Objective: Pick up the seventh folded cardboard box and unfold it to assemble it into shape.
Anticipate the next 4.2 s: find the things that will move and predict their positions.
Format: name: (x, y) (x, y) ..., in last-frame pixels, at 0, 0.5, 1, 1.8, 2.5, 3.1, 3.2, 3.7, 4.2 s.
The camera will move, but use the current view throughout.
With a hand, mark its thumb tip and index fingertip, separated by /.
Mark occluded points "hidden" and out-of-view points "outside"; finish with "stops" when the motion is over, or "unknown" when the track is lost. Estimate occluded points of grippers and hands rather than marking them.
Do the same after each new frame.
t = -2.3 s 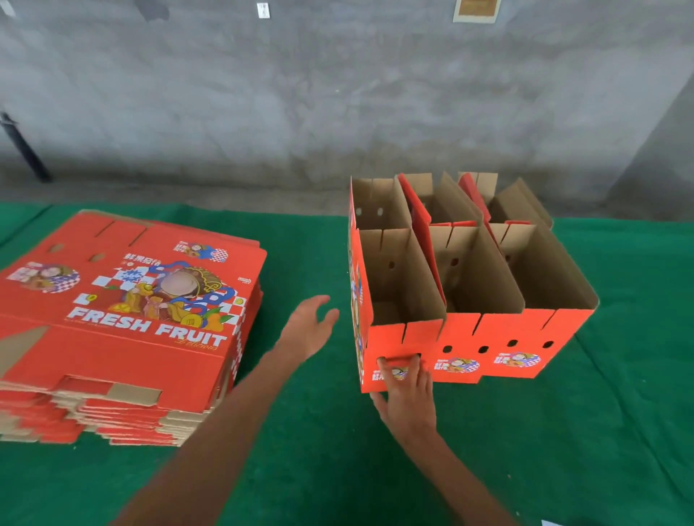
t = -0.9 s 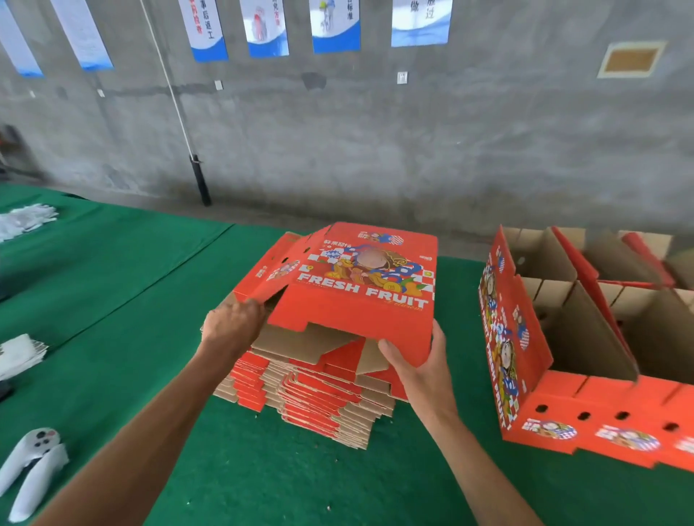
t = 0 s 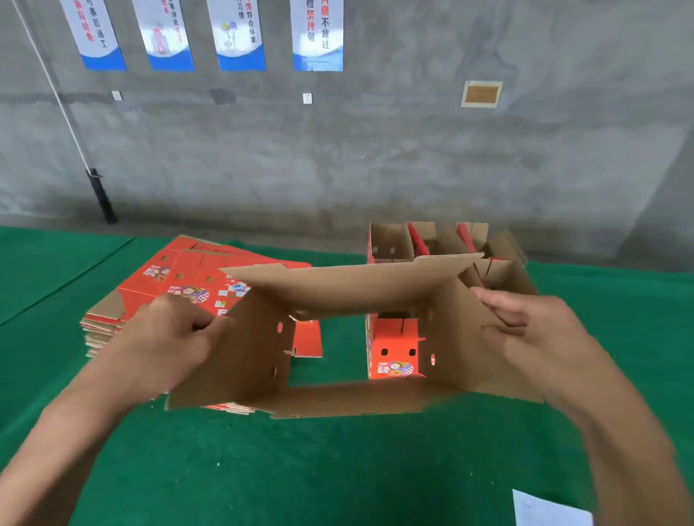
red cardboard fruit box: (352, 304) (372, 439) (414, 435) (443, 442) (416, 468) (391, 449) (391, 454) (410, 461) (422, 466)
left hand: (230, 316)/(182, 348) (291, 342)/(292, 350) (412, 329)/(413, 333) (444, 344)/(443, 284) (408, 459)/(400, 391) (324, 369)/(310, 362) (336, 370)/(314, 363) (322, 396)/(342, 403) (326, 429)/(347, 399)
right hand: (481, 331)/(451, 296) (476, 394)/(495, 372) (406, 358)/(413, 329) (444, 355)/(457, 371) (482, 398)/(477, 414) (474, 469)/(508, 477) (475, 467)/(501, 477) (510, 458)/(539, 385) (564, 462)/(545, 433)

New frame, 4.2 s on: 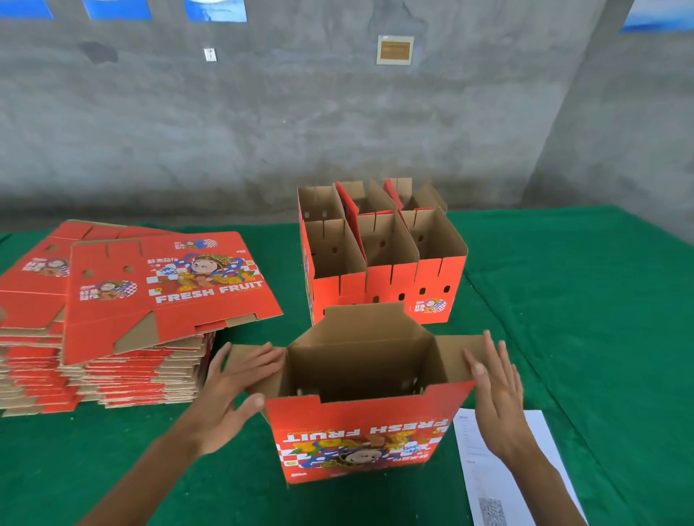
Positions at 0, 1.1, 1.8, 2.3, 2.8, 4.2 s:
red cardboard fruit box: (363, 401) (361, 399) (363, 397) (365, 406) (367, 410) (442, 351)
left hand: (263, 388)/(284, 359) (284, 379)/(301, 332) (310, 366)/(302, 308) (344, 373)/(318, 334) (329, 353)/(311, 336) (409, 354)/(428, 358)
right hand: (478, 367)/(464, 349) (419, 384)/(403, 347) (402, 360)/(412, 313) (384, 372)/(408, 338) (393, 358)/(426, 335) (414, 442)/(419, 410)

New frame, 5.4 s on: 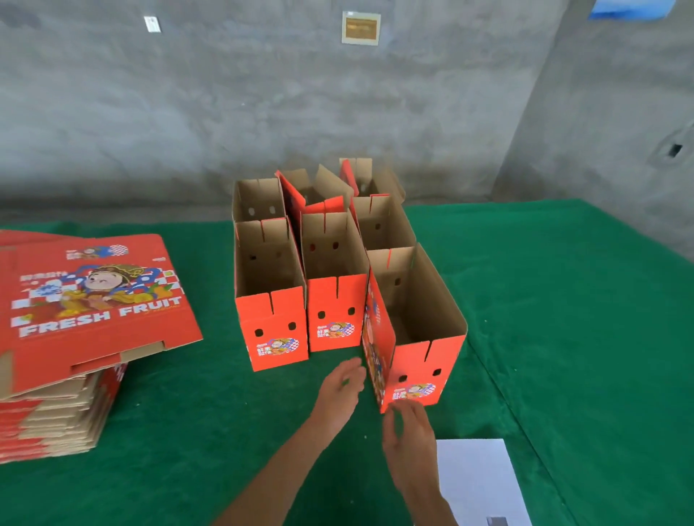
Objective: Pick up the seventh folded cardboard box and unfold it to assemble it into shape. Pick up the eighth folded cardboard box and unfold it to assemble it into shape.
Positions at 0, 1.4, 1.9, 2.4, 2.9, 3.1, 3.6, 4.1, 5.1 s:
red cardboard fruit box: (76, 304) (106, 275) (153, 238) (226, 409) (284, 418) (309, 411) (272, 438) (263, 415) (267, 436)
left hand: (361, 369)/(367, 365) outside outside (109, 362)/(117, 363) (207, 378)/(226, 346) (207, 379)/(223, 349) (117, 520)/(143, 373) (75, 397)/(50, 378) (87, 492)/(121, 420)
right hand: (391, 419)/(388, 411) (98, 323)/(117, 309) (94, 274)/(43, 227) outside/(53, 347) (171, 421)/(195, 389) (236, 428)/(230, 401) (244, 439)/(267, 431) (270, 494)/(292, 460) (318, 409)/(363, 355)

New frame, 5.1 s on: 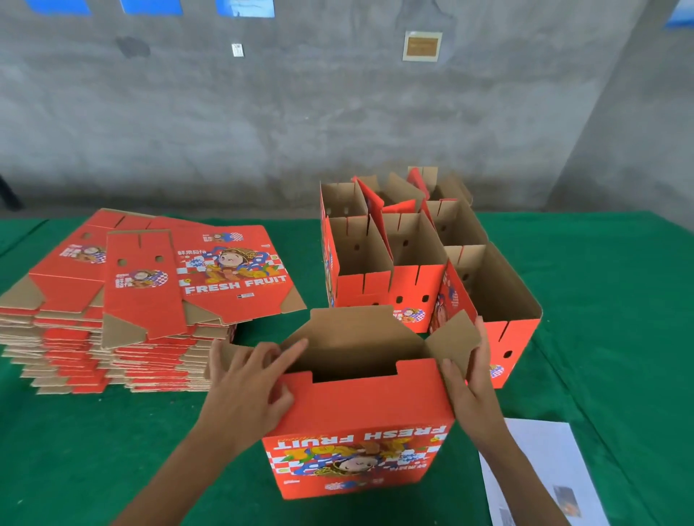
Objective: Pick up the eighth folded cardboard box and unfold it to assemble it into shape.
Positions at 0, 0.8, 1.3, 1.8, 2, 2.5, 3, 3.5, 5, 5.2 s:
red cardboard fruit box: (356, 403) (352, 400) (354, 398) (357, 403) (355, 404) (355, 416) (356, 416) (348, 421) (317, 366) (320, 367)
red cardboard fruit box: (197, 277) (197, 277) (197, 277) (197, 277) (197, 277) (197, 277) (197, 277) (197, 277) (190, 274) (188, 266)
left hand: (288, 389)/(300, 348) (304, 371)/(275, 313) (315, 381)/(307, 356) (296, 376)/(305, 319) (304, 353)/(301, 326) (335, 377)/(317, 351) (325, 353)/(311, 348) (303, 360)/(297, 362) (260, 321)/(249, 282) (241, 293)/(243, 268)
right hand: (444, 355)/(477, 320) (390, 357)/(382, 319) (384, 334)/(379, 300) (395, 326)/(389, 325) (383, 349)/(383, 324) (375, 369)/(374, 343) (388, 334)/(387, 337) (414, 383)/(425, 423) (286, 491)/(283, 446) (290, 453)/(302, 414)

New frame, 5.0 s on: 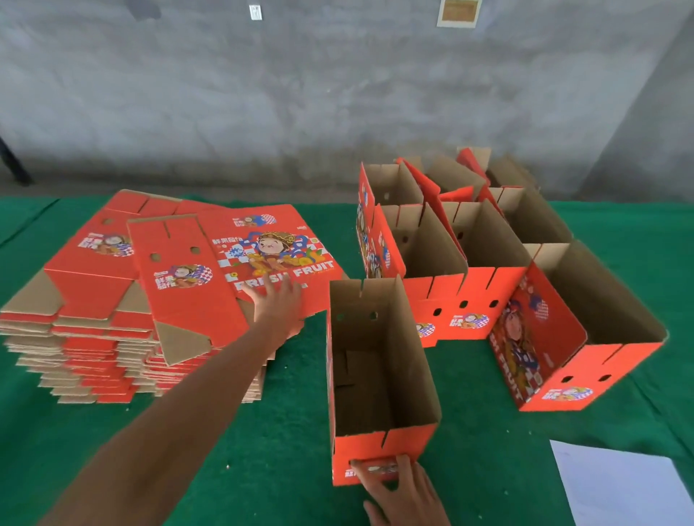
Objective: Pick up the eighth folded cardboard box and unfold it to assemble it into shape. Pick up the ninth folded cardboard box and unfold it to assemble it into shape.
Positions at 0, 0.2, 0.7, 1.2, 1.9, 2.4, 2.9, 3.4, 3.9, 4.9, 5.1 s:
red cardboard fruit box: (377, 382) (378, 380) (343, 274) (331, 240) (366, 251) stops
red cardboard fruit box: (233, 271) (231, 261) (198, 165) (212, 158) outside outside (418, 452) (409, 465) (389, 435) (406, 474) (407, 471)
left hand: (308, 325)/(294, 279) (288, 294)/(289, 263) (210, 246)/(215, 181) (217, 261)/(209, 207) (303, 251)/(348, 280) (378, 297)/(399, 328) (339, 357)/(358, 337) (359, 338)/(377, 327) (344, 334)/(301, 313) (276, 360)/(288, 322) (277, 377)/(255, 346)
right hand: outside/(345, 479) (354, 488)/(362, 438) (337, 336)/(331, 304) (328, 286)/(325, 284) (298, 306)/(298, 249) (356, 424)/(357, 344) (441, 361)/(467, 292) (443, 480)/(492, 450) (400, 398)/(422, 339) (412, 403)/(410, 347) (413, 405)/(408, 351)

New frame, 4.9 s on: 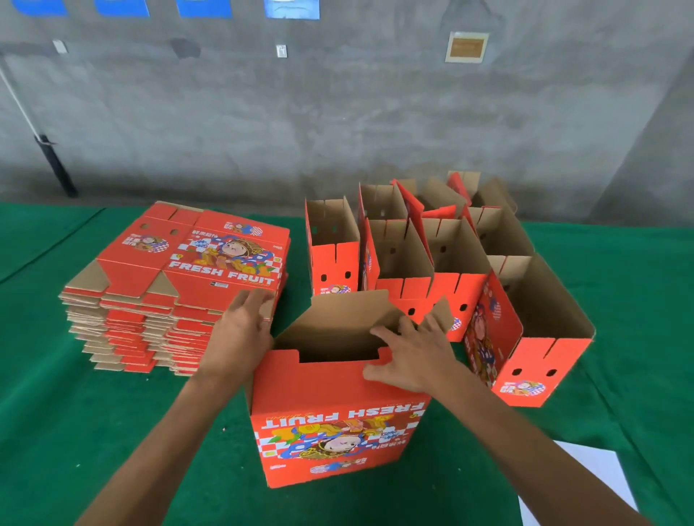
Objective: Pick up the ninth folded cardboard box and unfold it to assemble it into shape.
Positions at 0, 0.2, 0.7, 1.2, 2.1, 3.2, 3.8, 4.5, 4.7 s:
red cardboard fruit box: (338, 396) (340, 394) (349, 397) (353, 400) (352, 401) (352, 417) (333, 410) (346, 331) (343, 320)
left hand: (262, 327)/(273, 299) (261, 339)/(247, 315) (278, 366)/(283, 322) (313, 358)/(314, 342) (313, 365)/(305, 318) (314, 360)/(300, 354) (277, 358)/(279, 371) (305, 328)/(339, 343) (305, 322)/(335, 331)
right hand: (363, 365)/(371, 328) (363, 366)/(369, 332) (386, 339)/(390, 294) (396, 290)/(405, 287) (392, 354)/(403, 316) (414, 333)/(417, 335) (408, 365)/(398, 399) (321, 422)/(328, 378) (322, 424)/(334, 384)

